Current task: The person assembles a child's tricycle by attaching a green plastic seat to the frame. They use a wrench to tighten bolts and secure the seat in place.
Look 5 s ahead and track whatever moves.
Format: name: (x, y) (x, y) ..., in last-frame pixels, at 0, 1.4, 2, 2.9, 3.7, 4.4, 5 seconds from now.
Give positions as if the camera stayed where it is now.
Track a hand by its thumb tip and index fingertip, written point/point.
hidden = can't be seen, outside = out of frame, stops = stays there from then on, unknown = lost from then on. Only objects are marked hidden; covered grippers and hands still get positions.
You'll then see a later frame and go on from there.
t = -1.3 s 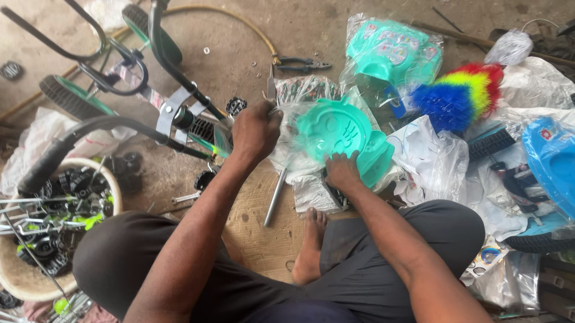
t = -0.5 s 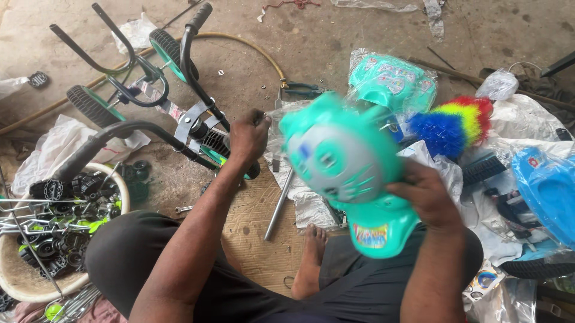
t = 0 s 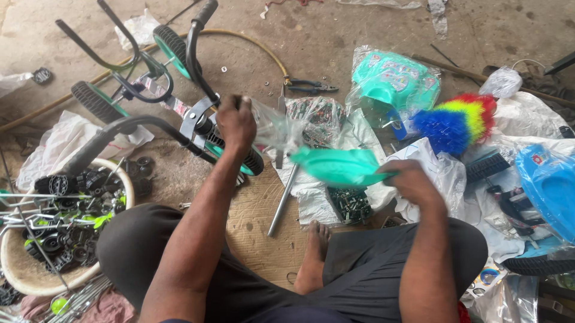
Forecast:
green cat-face plastic panel: (340, 168) (377, 150) (377, 150) (377, 150) (377, 150) (377, 150) (374, 144)
clear empty plastic bag: (274, 127) (310, 146) (315, 134) (423, 160) (338, 104) (293, 138) (297, 150)
left hand: (245, 98)/(246, 102) (337, 164)/(332, 159) (320, 175)/(317, 170) (319, 191)/(322, 189) (295, 160)/(293, 149) (273, 143)/(269, 127) (279, 135)/(274, 127)
right hand: (387, 184)/(380, 174) (319, 159)/(322, 140) (324, 148)/(324, 124) (341, 146)/(345, 128) (378, 117)/(352, 110) (402, 154)/(412, 147) (380, 177)/(384, 169)

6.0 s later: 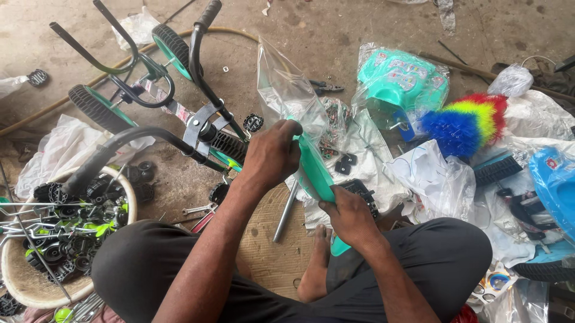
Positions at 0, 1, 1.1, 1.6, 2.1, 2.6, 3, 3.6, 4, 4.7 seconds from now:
green cat-face plastic panel: (316, 177) (358, 165) (358, 170) (381, 179) (409, 190) (413, 168) (385, 152) (310, 120) (335, 116) (422, 171)
clear empty plastic bag: (287, 94) (300, 122) (303, 121) (360, 97) (362, 106) (363, 107) (341, 109) (298, 101) (313, 88) (340, 135)
left hand: (294, 142)/(298, 132) (309, 190)/(317, 182) (319, 200)/(330, 187) (280, 150)/(282, 125) (288, 167)/(282, 164) (291, 167)/(294, 163) (288, 162)/(291, 154) (249, 145)/(250, 134) (259, 152)/(265, 143) (278, 190)/(275, 183)
right hand: (322, 203)/(330, 196) (316, 194)/(320, 188) (318, 189)/(320, 182) (370, 181)/(361, 153) (386, 172)/(378, 151) (389, 169)/(380, 149) (380, 154)/(364, 146) (324, 187)/(322, 192) (357, 174)/(364, 160) (407, 160)/(390, 141)

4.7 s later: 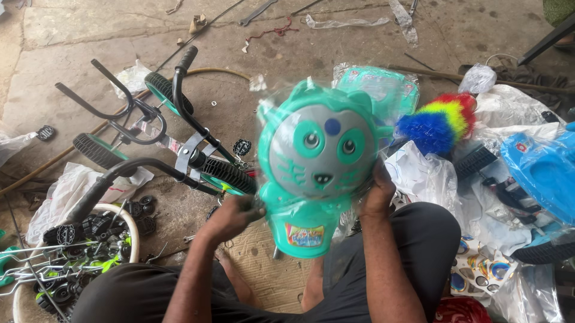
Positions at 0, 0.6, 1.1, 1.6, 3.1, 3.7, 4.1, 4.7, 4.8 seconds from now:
green cat-face plastic panel: (316, 164) (292, 193) (295, 181) (298, 181) (329, 120) (324, 122) (320, 118) (294, 143) (295, 148)
clear empty plastic bag: (316, 148) (284, 180) (294, 166) (296, 170) (331, 110) (317, 112) (326, 103) (291, 129) (292, 135)
left hand: (265, 207)/(263, 201) (201, 147)/(212, 147) (227, 166)/(238, 166) (248, 185)/(257, 185) (271, 195)/(269, 183) (249, 179)/(249, 178) (231, 186)/(224, 178) (280, 181)/(272, 177) (282, 184)/(274, 181)
right hand: (380, 164)/(364, 148) (357, 173)/(341, 165) (361, 169)/(342, 161) (356, 160)/(344, 153) (358, 156)/(345, 144) (355, 155)/(340, 144) (352, 157)/(355, 141) (335, 155)/(334, 150) (334, 162)/(333, 155)

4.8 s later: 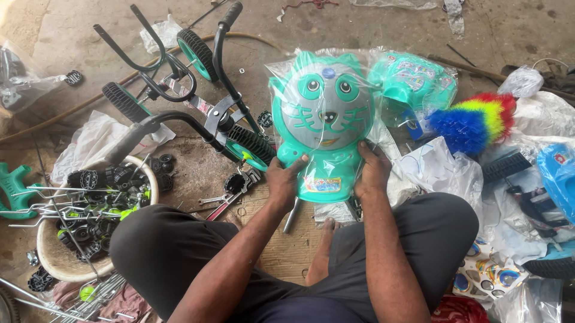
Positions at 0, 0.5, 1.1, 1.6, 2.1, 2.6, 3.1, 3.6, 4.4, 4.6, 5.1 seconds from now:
green cat-face plastic panel: (323, 124) (330, 135) (284, 147) (246, 168) (240, 185) (252, 182) (233, 179) stops
clear empty plastic bag: (323, 109) (332, 124) (284, 130) (235, 150) (229, 175) (239, 176) (220, 178) stops
black tricycle frame with green wheels: (219, 114) (219, 114) (204, 109) (197, 111) (185, 107) stops
small metal cutting pliers: hidden hidden hidden hidden (325, 163) (325, 163) (325, 163) (325, 163) (323, 171) (314, 176) (314, 176)
left hand: (305, 158)/(296, 154) (234, 140)/(214, 148) (167, 96)/(181, 108) (167, 104)/(166, 108) (217, 135)/(191, 105) (248, 150)/(238, 140) (254, 141)/(243, 132) (313, 151)/(319, 148) (313, 144)/(313, 142) (316, 150)/(315, 145) (308, 146)/(308, 140)
right hand: (361, 144)/(360, 137) (352, 161)/(355, 154) (322, 164)/(323, 151) (292, 174)/(291, 160) (282, 187)/(280, 173) (287, 190)/(294, 175) (362, 146)/(355, 141) (336, 151)/(329, 144) (339, 183)/(337, 183) (326, 156)/(324, 152) (324, 156)/(323, 151)

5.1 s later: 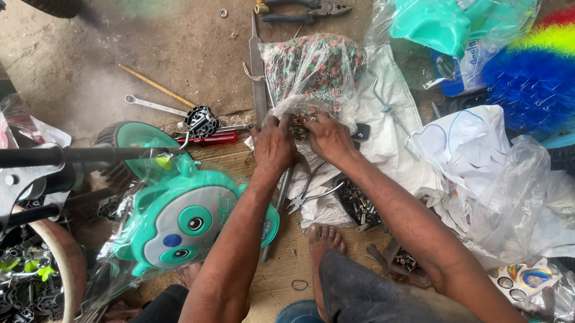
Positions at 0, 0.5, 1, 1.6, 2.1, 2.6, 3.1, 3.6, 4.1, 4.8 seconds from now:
left hand: (288, 132)/(287, 121) (285, 132)/(283, 120) (276, 127)/(280, 105) (274, 131)/(273, 117) (291, 148)/(293, 131) (285, 143)/(289, 134) (294, 139)/(287, 141) (286, 138)/(284, 126) (282, 133)/(281, 132) (280, 135)/(281, 133)
right hand: (312, 133)/(311, 126) (313, 135)/(315, 132) (325, 113)/(318, 102) (325, 125)/(319, 120) (324, 117)/(322, 113) (307, 126)/(306, 125) (312, 124)/(312, 121) (304, 137)/(304, 135) (296, 131)/(292, 126) (291, 139)/(297, 134)

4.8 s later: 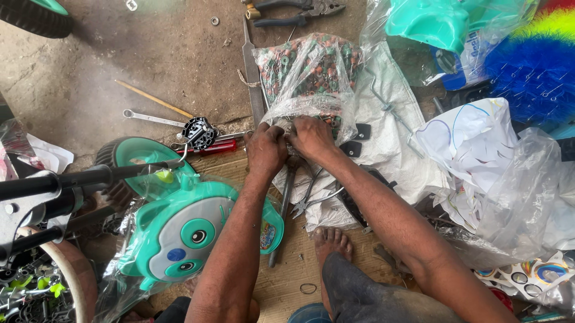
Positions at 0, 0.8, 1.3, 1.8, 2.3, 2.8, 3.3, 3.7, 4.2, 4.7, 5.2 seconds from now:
clear bag of screws and colored washers: (307, 81) (307, 81) (307, 81) (309, 77) (309, 71) (309, 77) (308, 71) (305, 74) (306, 72) (306, 69) (309, 84)
handful of small screws and washers: hidden (310, 133) (288, 144) (284, 133) (281, 122) (287, 143) (291, 128) (294, 117) (297, 104) (285, 129) (271, 161)
left hand: (280, 135)/(281, 132) (284, 138)/(289, 135) (296, 144)/(297, 141) (287, 122)/(284, 121) (284, 124)/(280, 116) (266, 135)/(295, 134) (281, 93)/(281, 96) (294, 85)/(292, 94) (291, 99)/(285, 104) (293, 130)/(293, 128) (275, 160)/(277, 157)
right hand: (292, 136)/(298, 131) (322, 121)/(302, 122) (334, 117)/(329, 119) (306, 120)/(309, 114) (302, 115)/(305, 113) (320, 127)/(316, 121) (324, 112)/(301, 98) (312, 104)/(306, 88) (309, 106)/(313, 109) (299, 94)/(309, 104) (317, 106)/(322, 105)

